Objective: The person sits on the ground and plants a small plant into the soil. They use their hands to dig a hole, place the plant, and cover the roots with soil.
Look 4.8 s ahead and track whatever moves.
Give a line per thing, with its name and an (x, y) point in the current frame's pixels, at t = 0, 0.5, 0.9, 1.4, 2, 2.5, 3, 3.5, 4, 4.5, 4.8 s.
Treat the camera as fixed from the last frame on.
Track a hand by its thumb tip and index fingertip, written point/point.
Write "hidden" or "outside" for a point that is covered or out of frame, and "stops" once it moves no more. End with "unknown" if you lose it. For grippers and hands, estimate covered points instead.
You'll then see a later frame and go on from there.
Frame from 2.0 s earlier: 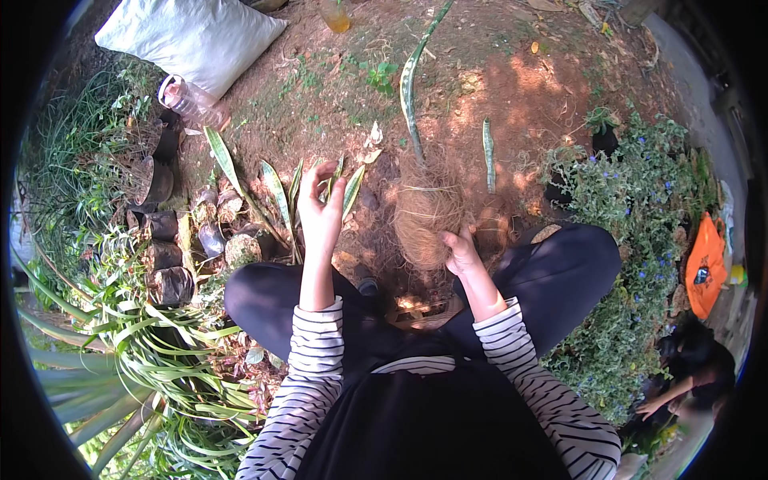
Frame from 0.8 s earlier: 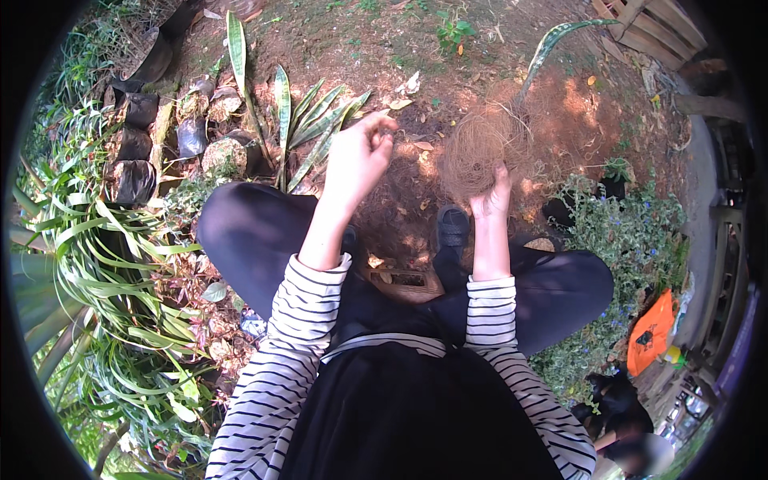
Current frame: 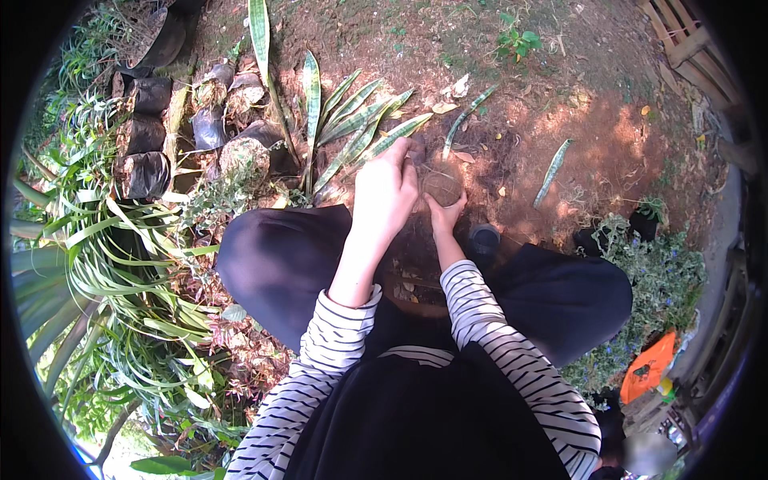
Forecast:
snake plant with coconut-fibre root ball: (440, 182) (443, 152) (449, 188) (453, 210) stops
yellow thread spool: hidden hidden hidden (243, 253) (278, 196) (300, 174) (386, 105) (488, 226) (480, 223) (476, 232) (474, 219)
left hand: (407, 165)/(414, 153) (442, 173)/(450, 153) (490, 179)/(486, 160) (521, 303)/(534, 261) (276, 196)/(275, 192) (278, 198)/(257, 187) (381, 129)/(371, 84) (479, 226)/(482, 203) (474, 221)/(478, 197) (473, 231)/(481, 206) (472, 218)/(478, 194)
right hand: (425, 195)/(464, 187) (434, 187)/(470, 194) (449, 172)/(451, 163) (576, 162)/(559, 126) (593, 178)/(586, 148) (555, 180)/(551, 162) (550, 194)/(549, 172) (496, 218)/(498, 201) (525, 215)/(531, 201) (498, 231)/(506, 220) (546, 196)/(550, 182)

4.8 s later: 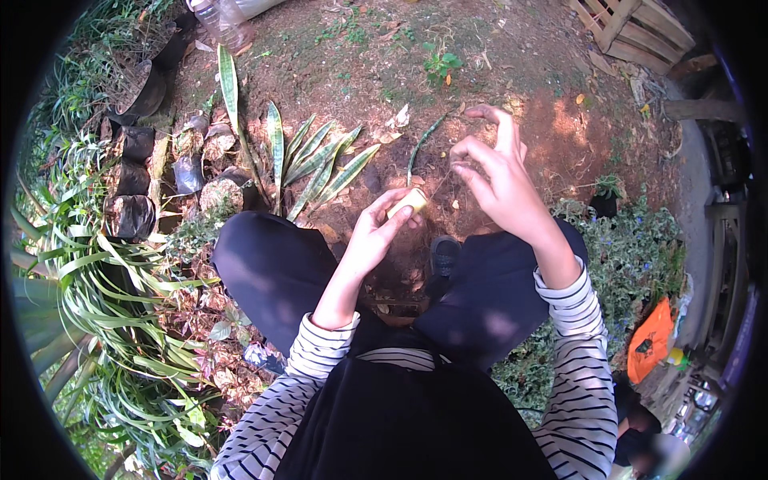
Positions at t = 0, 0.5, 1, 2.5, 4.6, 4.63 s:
yellow thread spool: (408, 204) (374, 186) (368, 177) (386, 181) (402, 201) (401, 200)
length of yellow thread: (439, 172) (468, 113) (465, 146) (415, 177) hidden hidden
left hand: (410, 208)/(416, 191) (376, 188)/(377, 177) (368, 178)/(369, 171) (380, 182)/(384, 177) (389, 203)/(392, 185) (389, 202)/(391, 185)
right hand: (461, 169)/(462, 157) (520, 88)/(523, 83) (574, 119)/(578, 117) (435, 169)/(428, 172) (424, 195)/(418, 194) (427, 192)/(420, 191)

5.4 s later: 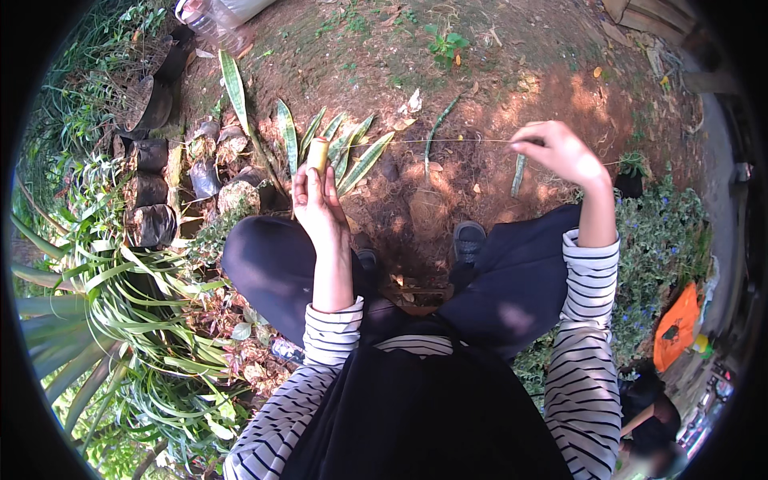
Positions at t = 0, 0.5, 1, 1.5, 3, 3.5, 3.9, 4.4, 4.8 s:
yellow thread spool: (317, 156) (401, 178) (390, 174) (337, 161) (403, 188) (407, 208) (399, 216) (370, 272) (305, 279)
length of yellow thread: (438, 140) (430, 158) (421, 175) (461, 166) (415, 200) (429, 217) (422, 224) hidden hidden
left hand: (311, 171)/(310, 168) (393, 189)/(381, 169) (382, 181)/(375, 165) (327, 172)/(321, 164) (404, 203)/(404, 177) (403, 223)/(400, 202) (404, 230)/(400, 208) (393, 281)/(366, 255) (317, 278)/(301, 267)
right hand: (519, 149)/(514, 146) (492, 152)/(483, 106) (440, 176)/(435, 173) (506, 164)/(501, 164) (416, 208)/(415, 202) (435, 217)/(433, 209) (429, 230)/(429, 240) (362, 223)/(385, 241) (458, 161)/(458, 177)

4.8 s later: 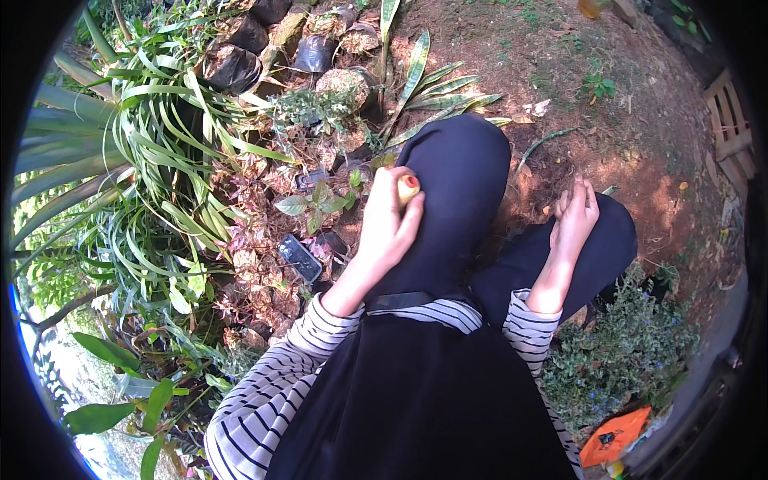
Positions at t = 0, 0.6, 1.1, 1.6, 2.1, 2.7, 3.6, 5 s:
yellow thread spool: (407, 188) (372, 178) (360, 175) hidden hidden hidden hidden hidden
length of yellow thread: hidden hidden hidden hidden hidden hidden (541, 244) (591, 220)
left hand: (418, 194)/(411, 174) (366, 192)/(353, 177) (367, 190)/(353, 183) (330, 216)/(313, 212) (320, 232)/(297, 237) (483, 299)/(491, 266) (513, 236)/(513, 232) (560, 207)/(556, 211)
right hand: (580, 175)/(574, 186) (584, 192)/(578, 202) (587, 198)/(583, 210) (588, 203)/(583, 210) (596, 218)/(589, 226) (540, 272)/(534, 281) (571, 260)/(569, 258) (618, 239)/(617, 237)

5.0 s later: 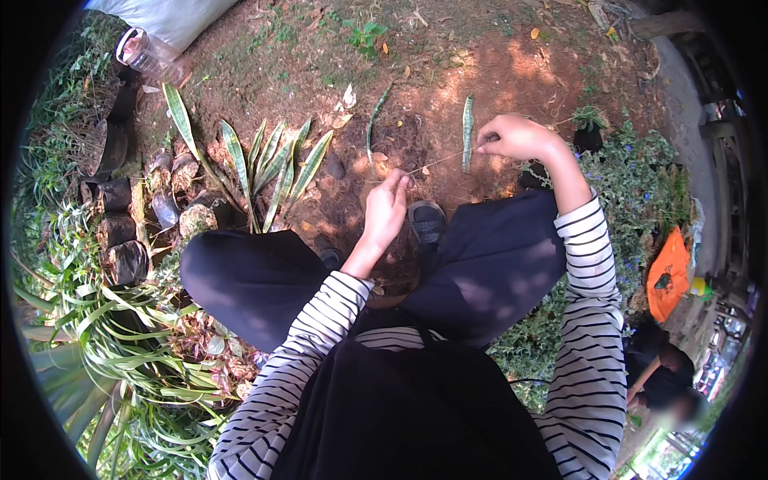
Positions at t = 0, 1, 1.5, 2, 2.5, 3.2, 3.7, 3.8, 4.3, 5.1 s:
snake plant with coconut-fibre root ball: (371, 192) (371, 192) (376, 199) (382, 194) (384, 191) (362, 171) (358, 171) (352, 175) (362, 169) (365, 159)
length of yellow thread: (442, 160) (387, 173) (401, 139) (443, 122) (439, 127) (406, 104) (311, 171) (288, 183) (336, 165) (368, 192)
left hand: (401, 177)/(404, 182) (384, 177)/(381, 175) (374, 199)/(347, 200) (383, 203)/(359, 205) (397, 202)/(361, 204) (343, 190)/(350, 170) (308, 176)/(355, 156) (295, 176)/(348, 155) (301, 172)/(354, 153) (286, 178)/(353, 151)
right hand: (483, 150)/(483, 147) (388, 181)/(381, 145) (432, 132)/(434, 128) (453, 120)/(455, 116) (463, 124)/(466, 123) (422, 101)/(415, 96) (329, 164)/(316, 155) (309, 176)/(293, 168) (357, 168)/(347, 161) (405, 199)/(392, 195)

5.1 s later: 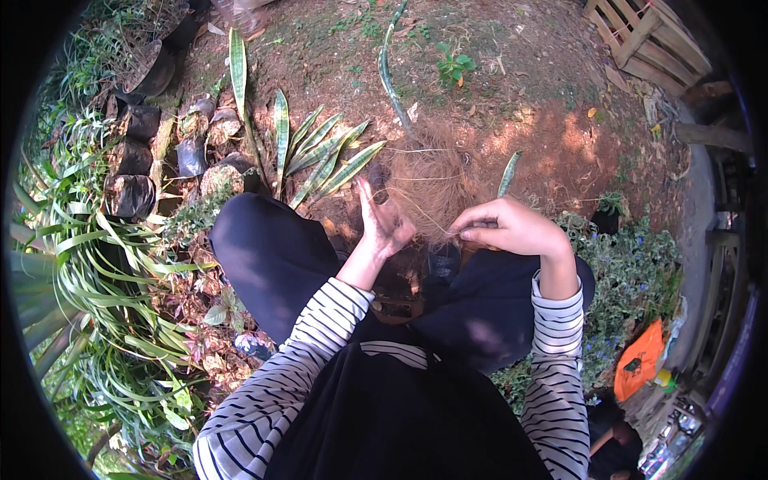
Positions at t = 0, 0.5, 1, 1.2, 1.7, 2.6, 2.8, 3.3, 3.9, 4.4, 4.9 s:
snake plant with coconut-fibre root ball: (428, 186) (435, 190) (427, 184) (426, 180) (406, 183) (392, 126) (363, 102) (367, 94) (395, 113) (398, 124) (365, 99)
length of yellow thread: (434, 222) (402, 252) (426, 211) (431, 204) (476, 195) (412, 136) (386, 142) (412, 150) (471, 97) (418, 144) (371, 156)
left hand: (353, 178)/(416, 173) (360, 181)/(422, 182) (386, 208)/(424, 184) (410, 207)/(423, 179) (385, 225)/(384, 192) (374, 169)/(381, 125) (381, 154)/(370, 122) (393, 145)/(373, 106) (394, 160)/(389, 118) (378, 150)/(384, 128) (378, 130)/(367, 102)
right hand: (467, 240)/(454, 232) (421, 268)/(395, 248) (449, 214)/(434, 195) (458, 216)/(444, 200) (539, 181)/(538, 171) (432, 130)/(432, 121) (376, 178)/(372, 169) (445, 163)/(435, 148) (502, 86)/(504, 73) (447, 124)/(446, 114) (382, 188)/(381, 179)

